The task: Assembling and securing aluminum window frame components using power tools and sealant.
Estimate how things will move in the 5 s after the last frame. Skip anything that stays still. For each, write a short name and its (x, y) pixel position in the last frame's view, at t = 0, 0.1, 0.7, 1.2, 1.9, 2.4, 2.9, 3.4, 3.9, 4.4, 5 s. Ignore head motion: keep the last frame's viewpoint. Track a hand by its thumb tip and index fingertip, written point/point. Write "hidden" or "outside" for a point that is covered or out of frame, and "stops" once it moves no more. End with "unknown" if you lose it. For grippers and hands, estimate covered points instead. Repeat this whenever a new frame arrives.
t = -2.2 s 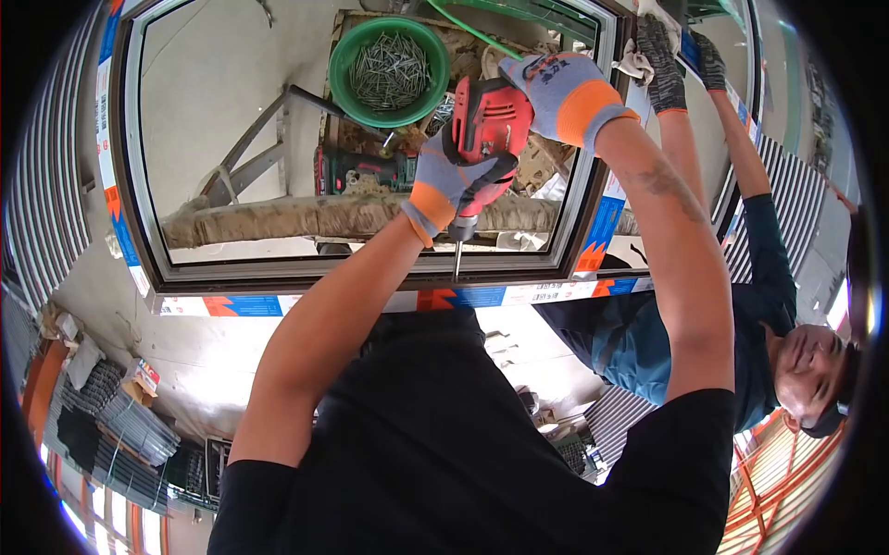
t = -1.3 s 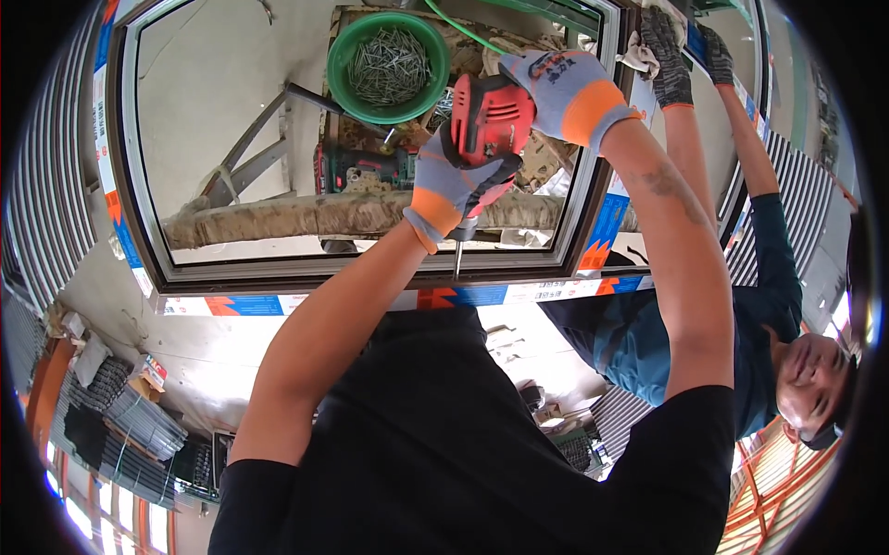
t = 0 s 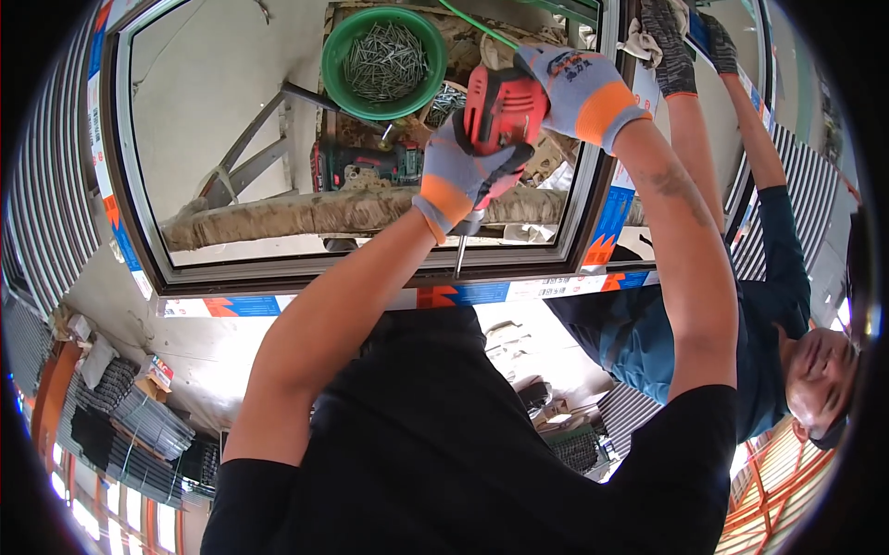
red corded power drill: (497, 130) (503, 104) (277, 438) (187, 456) (54, 395) hidden hidden hidden hidden hidden hidden
left hand: (530, 156)/(497, 119) (529, 126)/(496, 94) (231, 501)/(197, 500) (172, 505)/(161, 509) unknown
right hand: (544, 108)/(525, 49) (548, 88)/(532, 20) (275, 516)/(228, 513) (187, 513)/(163, 510) unknown

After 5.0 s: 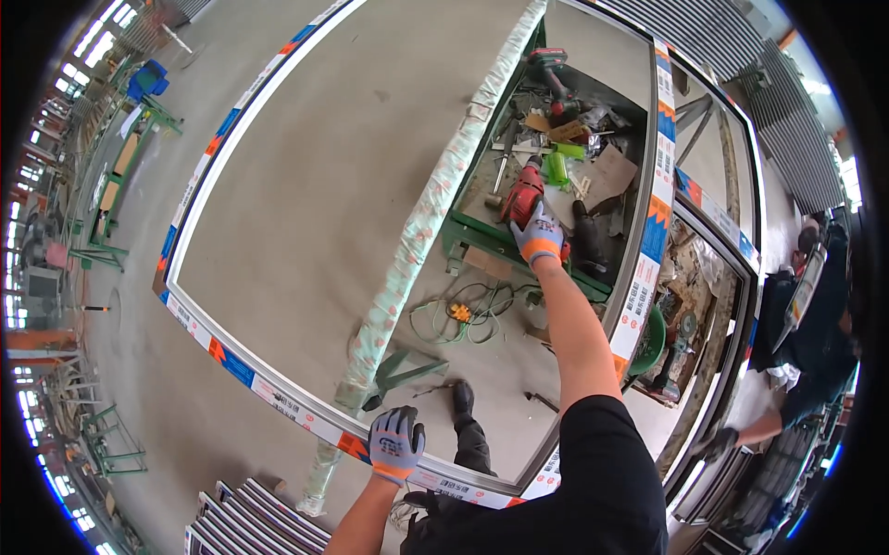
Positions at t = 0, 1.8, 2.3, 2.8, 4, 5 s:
red corded power drill: (526, 198) hidden (423, 204) stops
large taped aluminum window frame: (521, 208) (521, 208) (139, 339) (79, 308) (111, 175) (235, 53)
left hand: (420, 428)/(414, 411) (233, 553)/(232, 548) (195, 493)/(197, 494) (125, 382)/(125, 384) (112, 232)/(113, 236) (177, 110)/(177, 113)
right hand: (511, 226)/(543, 203) (224, 464)/(220, 446) (179, 392)/(197, 394) (120, 357)/(127, 356) (111, 232)/(120, 234) (136, 171)/(143, 178)

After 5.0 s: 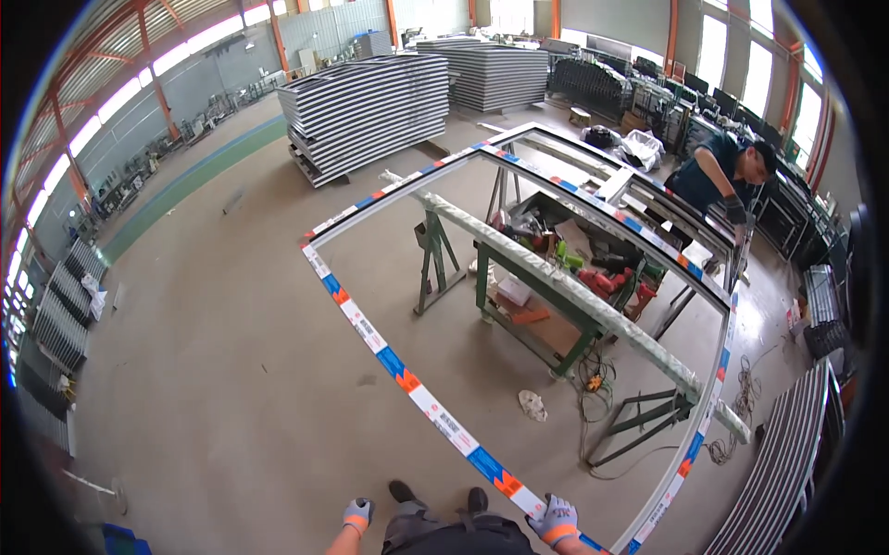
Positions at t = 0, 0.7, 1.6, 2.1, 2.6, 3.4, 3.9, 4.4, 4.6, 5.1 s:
large taped aluminum window frame: (563, 271) (497, 220) (589, 257) (592, 256) (592, 255) (585, 254) (580, 257) (578, 251) (579, 254) (584, 255)
left hand: (368, 500)/(369, 504) (388, 327)/(386, 319) stops
right hand: (527, 518)/(547, 498) (522, 504)/(543, 497) (523, 495)/(546, 487) stops

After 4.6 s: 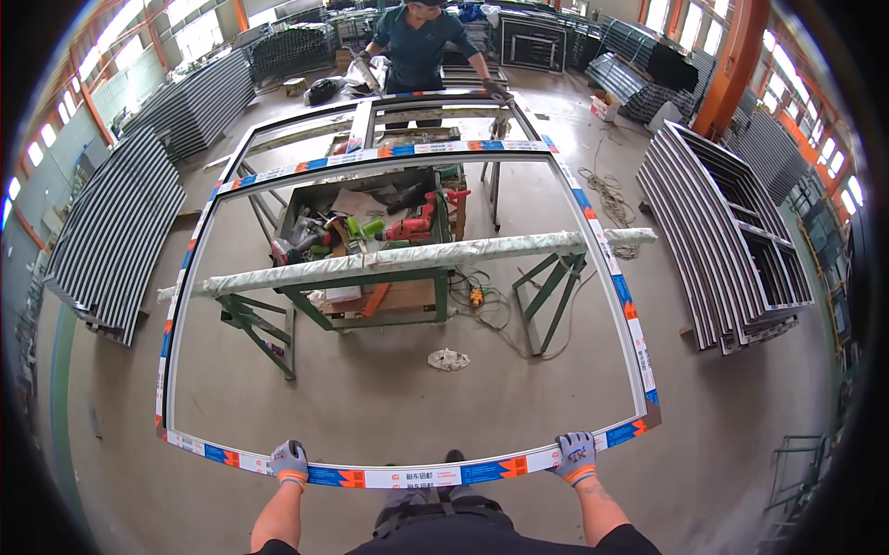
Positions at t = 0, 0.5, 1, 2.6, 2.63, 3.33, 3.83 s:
large taped aluminum window frame: (396, 243) (401, 239) (401, 240) (364, 255) (364, 255) (330, 264) (299, 277)
left hand: (299, 447)/(298, 448) (298, 447)/(298, 448) (297, 447)/(297, 448) (300, 449)/(298, 451) (300, 449)/(298, 451) (298, 452)/(286, 447) (272, 466)/(283, 471)
right hand: (545, 466)/(559, 443) (547, 463)/(559, 441) (546, 463)/(559, 441) (546, 467)/(559, 444) (546, 467)/(559, 444) (552, 468)/(564, 449) (491, 486)/(498, 471)

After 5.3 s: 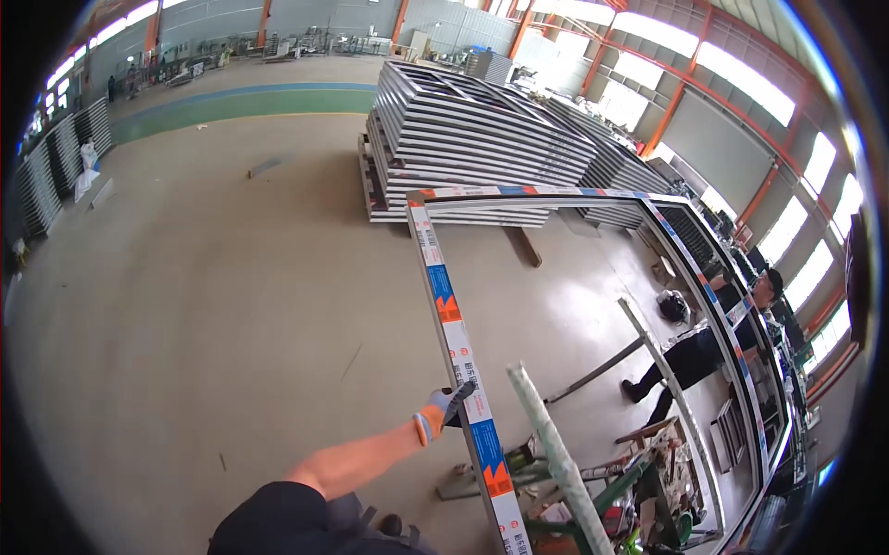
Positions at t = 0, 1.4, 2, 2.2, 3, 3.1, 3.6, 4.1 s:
large taped aluminum window frame: (632, 347) (480, 82) (456, 63) (451, 63) (431, 54) stops
left hand: (473, 385)/(472, 395) (416, 68)/(421, 77) (406, 52)/(409, 59) (403, 50)/(406, 56) (396, 49)/(399, 53) (395, 49)/(398, 53) (389, 48)/(392, 46) (399, 50)/(400, 50)
right hand: outside (445, 96)/(454, 92) (429, 65)/(435, 62) (426, 64)/(431, 60) (411, 56)/(415, 53) stops

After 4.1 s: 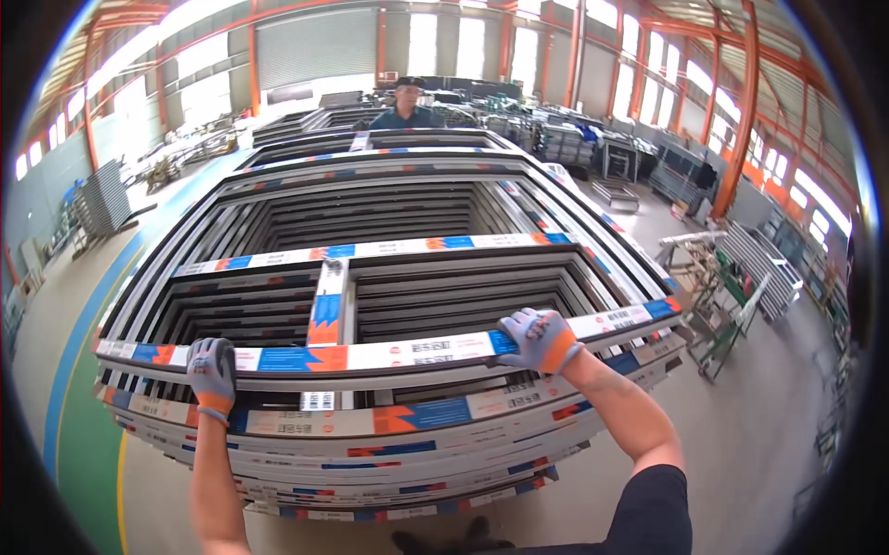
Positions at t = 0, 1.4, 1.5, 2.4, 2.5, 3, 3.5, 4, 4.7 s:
large taped aluminum window frame: (389, 222) (712, 326) (712, 326) hidden hidden hidden hidden hidden hidden
left hand: (226, 350)/(224, 346) (622, 445)/(624, 427) (635, 457)/(634, 444) (750, 402)/(745, 403) (767, 393)/(762, 394) (725, 389)/(721, 388) (775, 329)/(772, 331) (756, 330)/(755, 331) (779, 288)/(777, 290)
right hand: (495, 359)/(508, 328) outside outside (719, 529)/(715, 533) (728, 513)/(724, 517) (782, 440)/(781, 441) (775, 395)/(773, 399) (795, 359)/(794, 359) (783, 339)/(782, 340)

